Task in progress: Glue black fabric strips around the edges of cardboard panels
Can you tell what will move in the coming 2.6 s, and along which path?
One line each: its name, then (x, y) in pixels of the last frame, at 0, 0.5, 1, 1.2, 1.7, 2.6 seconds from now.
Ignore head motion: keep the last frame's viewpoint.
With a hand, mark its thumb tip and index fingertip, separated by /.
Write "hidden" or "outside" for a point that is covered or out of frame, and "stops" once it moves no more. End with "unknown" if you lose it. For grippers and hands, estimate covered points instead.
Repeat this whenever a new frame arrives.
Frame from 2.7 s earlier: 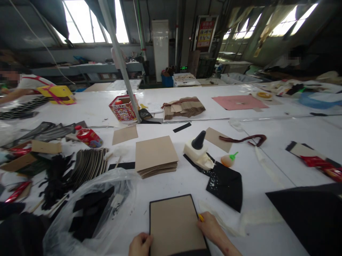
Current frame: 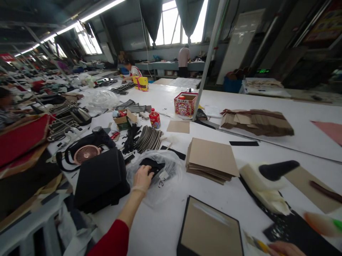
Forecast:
yellow-handled glue brush: hidden hidden hidden (238, 244) outside (246, 231)
black fabric strip: (152, 166) (152, 169) (157, 177) (185, 209) (218, 238) (213, 215)
left hand: (153, 174)/(153, 171) (149, 171)/(148, 172) (154, 175)/(156, 180) (178, 205)/(180, 203) unknown

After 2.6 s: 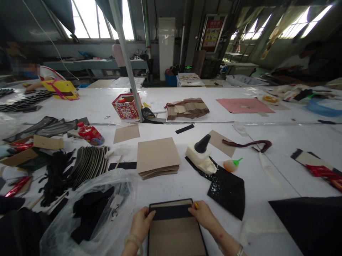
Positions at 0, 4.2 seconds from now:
left hand: (153, 211)/(149, 219) (155, 232)/(151, 239)

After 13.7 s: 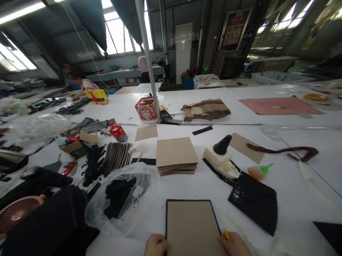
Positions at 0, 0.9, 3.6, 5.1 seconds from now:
yellow-handled glue brush: (227, 235) (222, 234) (210, 209) (215, 209)
tan cardboard panel: (192, 228) (185, 222) stops
black fabric strip: hidden hidden (121, 209) (188, 208)
left hand: (168, 244)/(166, 249) (196, 247)/(191, 227) (125, 209)/(126, 194) (170, 204)/(169, 213)
right hand: (217, 234)/(221, 246) (221, 234)/(222, 240) (198, 210)/(204, 223) (210, 208)/(214, 215)

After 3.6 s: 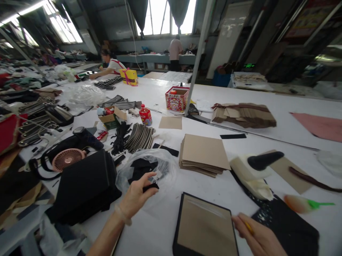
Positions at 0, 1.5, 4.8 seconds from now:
yellow-handled glue brush: (248, 225) (237, 222) hidden
black fabric strip: (150, 186) (206, 208) (223, 218)
left hand: (156, 189)/(156, 175) (188, 198)/(185, 205) unknown
right hand: (233, 220)/(234, 234) (230, 218)/(234, 227) unknown

